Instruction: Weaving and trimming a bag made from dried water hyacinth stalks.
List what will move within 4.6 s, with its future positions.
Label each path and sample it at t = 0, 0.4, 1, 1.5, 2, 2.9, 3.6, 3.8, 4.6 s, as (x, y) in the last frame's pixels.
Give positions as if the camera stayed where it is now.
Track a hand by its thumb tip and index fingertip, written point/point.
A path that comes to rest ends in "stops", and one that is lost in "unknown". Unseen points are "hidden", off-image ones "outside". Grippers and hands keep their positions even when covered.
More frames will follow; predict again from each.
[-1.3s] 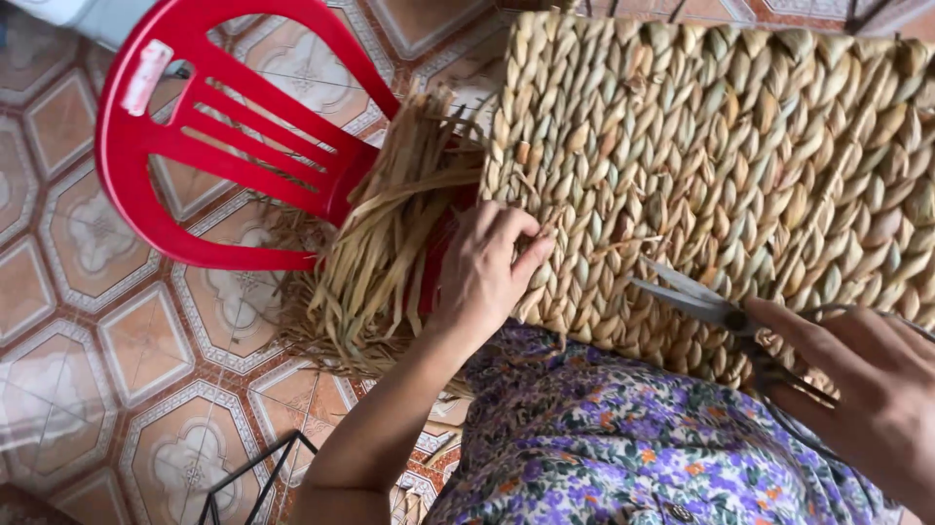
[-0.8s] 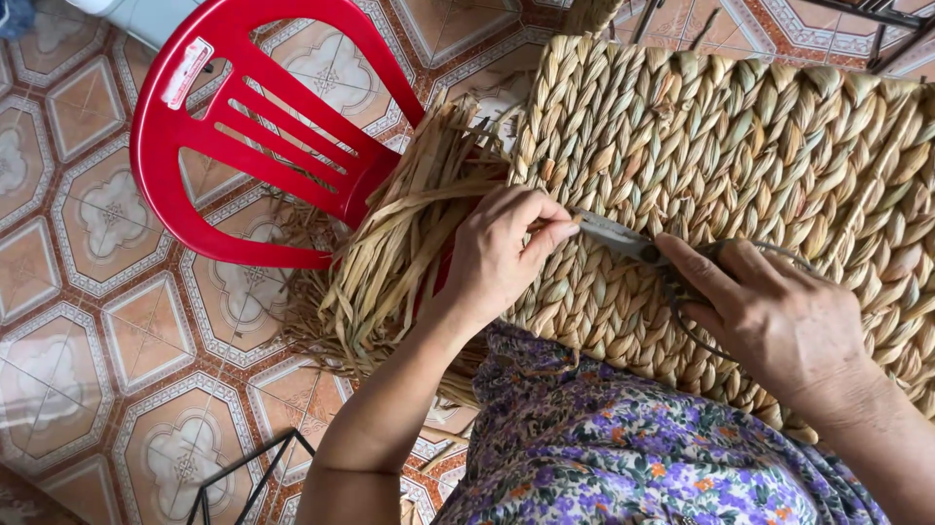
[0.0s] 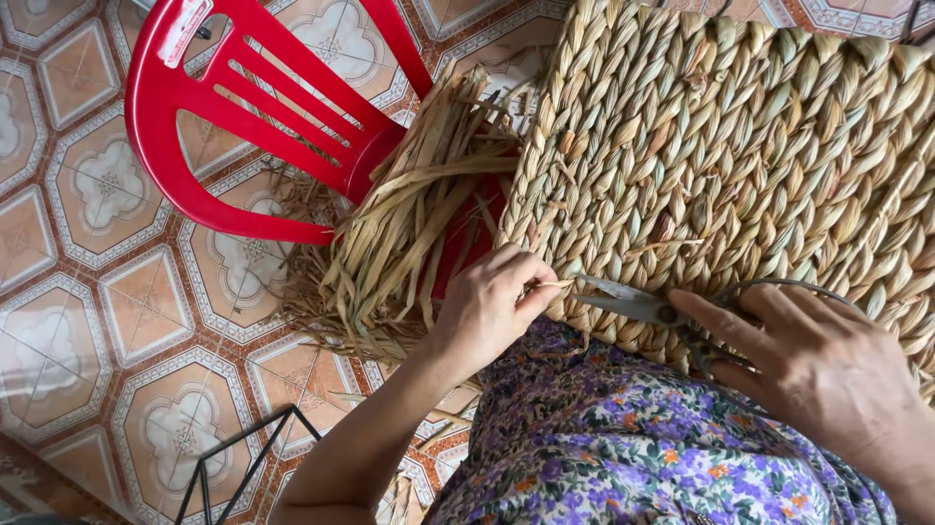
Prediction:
metal scissors: (675, 316) (673, 323) (700, 294) (701, 286) (677, 291) (563, 267) (675, 334) (650, 340) (642, 348)
left hand: (557, 289)/(539, 286) (564, 291)/(545, 288) (521, 226)/(514, 212) (512, 169)/(495, 129) (472, 243)/(470, 204) (428, 274)/(427, 258) (563, 325)/(551, 325) (569, 331)/(557, 329) (557, 304)/(547, 308)
right hand: (715, 375)/(685, 295) (714, 380)/(683, 308) (721, 361)/(702, 274) (729, 358)/(713, 279) (702, 342)/(688, 278) (623, 297)/(578, 242) (728, 384)/(671, 309) (699, 379)/(652, 316) (687, 381)/(652, 324)

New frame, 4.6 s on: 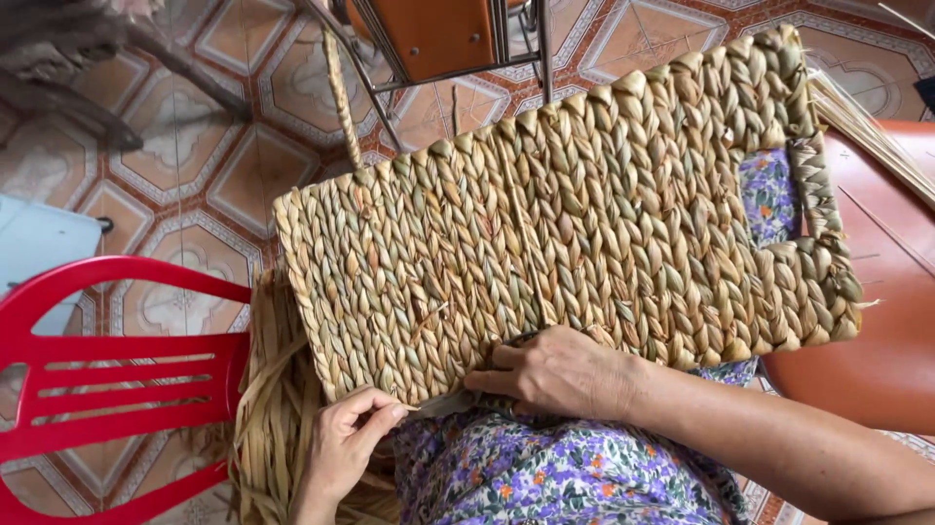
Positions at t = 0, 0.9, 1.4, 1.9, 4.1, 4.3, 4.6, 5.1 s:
woven water hyacinth bag: (570, 241) (570, 241) (570, 241) (570, 241) hidden hidden (503, 183) (525, 227)
metal scissors: (470, 397) (694, 319) (682, 312) (704, 272) (592, 267) (615, 272) (641, 264) (652, 287)
left hand: (399, 409)/(398, 416) (489, 259)/(493, 242) (636, 217)/(643, 192) (634, 190)/(620, 191) unknown
right hand: (518, 395)/(466, 374) (685, 360)/(690, 293) (691, 348)/(686, 298) (707, 340)/(711, 265) (610, 315)/(619, 255) (612, 325)/(623, 258) (643, 315)/(653, 253) (655, 328)/(669, 272)

